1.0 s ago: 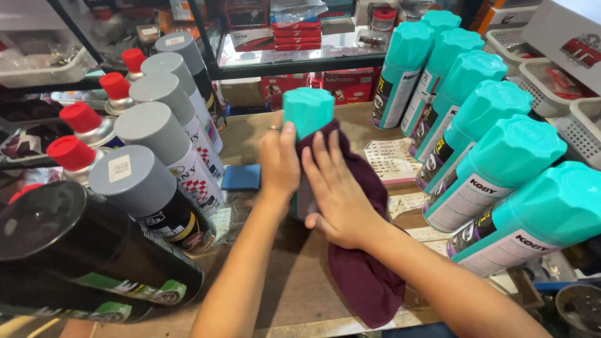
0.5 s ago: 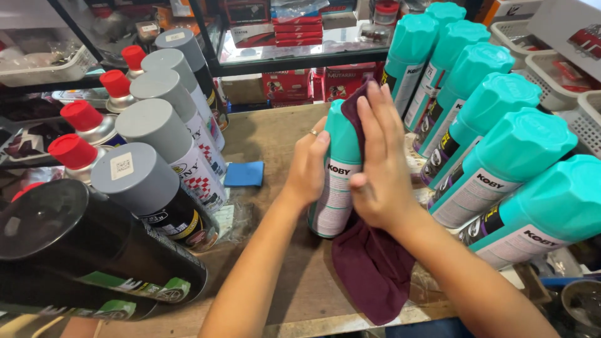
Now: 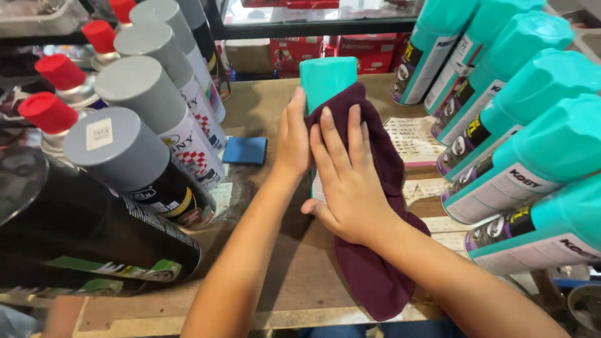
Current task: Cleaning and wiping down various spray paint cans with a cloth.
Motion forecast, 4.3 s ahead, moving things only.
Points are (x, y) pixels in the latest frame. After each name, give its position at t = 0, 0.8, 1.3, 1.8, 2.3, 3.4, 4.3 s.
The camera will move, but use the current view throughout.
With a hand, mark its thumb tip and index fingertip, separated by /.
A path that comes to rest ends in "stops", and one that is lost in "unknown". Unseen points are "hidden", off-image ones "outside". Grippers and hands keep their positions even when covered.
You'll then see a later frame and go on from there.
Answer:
teal KOBY spray can: (327, 131) (345, 138) (384, 141) (438, 138) (381, 157) (324, 134) (349, 167)
maroon cloth: (374, 211) (377, 214) (393, 246) (426, 248) (412, 236) (383, 223) (396, 244)
left hand: (300, 93)/(324, 98) (323, 101)/(345, 90) (371, 108)/(382, 110) (421, 107)/(432, 105) (361, 122)/(379, 96) (293, 101)/(291, 80) (362, 104)/(372, 103)
right hand: (295, 217)/(312, 128) (330, 176)/(359, 106) (388, 155)/(417, 98) (425, 150)/(473, 107) (380, 155)/(421, 92) (297, 215)/(305, 142) (333, 186)/(377, 118)

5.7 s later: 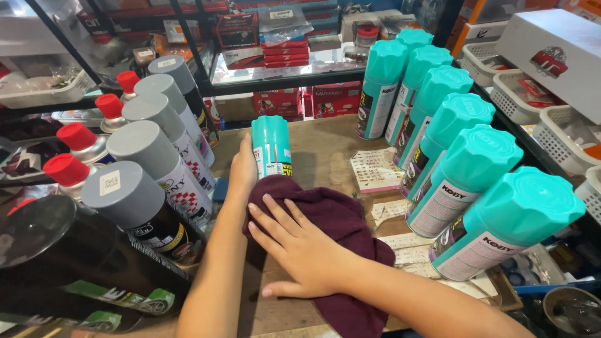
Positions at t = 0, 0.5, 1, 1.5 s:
teal KOBY spray can: (274, 178) (286, 182) (304, 192) (273, 180)
maroon cloth: (333, 246) (345, 256) (351, 250) (338, 252)
left hand: (245, 137)/(262, 155) (261, 143)/(281, 155) (288, 146)/(304, 152) (251, 148)/(259, 143)
right hand: (262, 293)/(250, 225) (282, 241)/(276, 178) (314, 220)/(299, 153) (277, 270)/(257, 208)

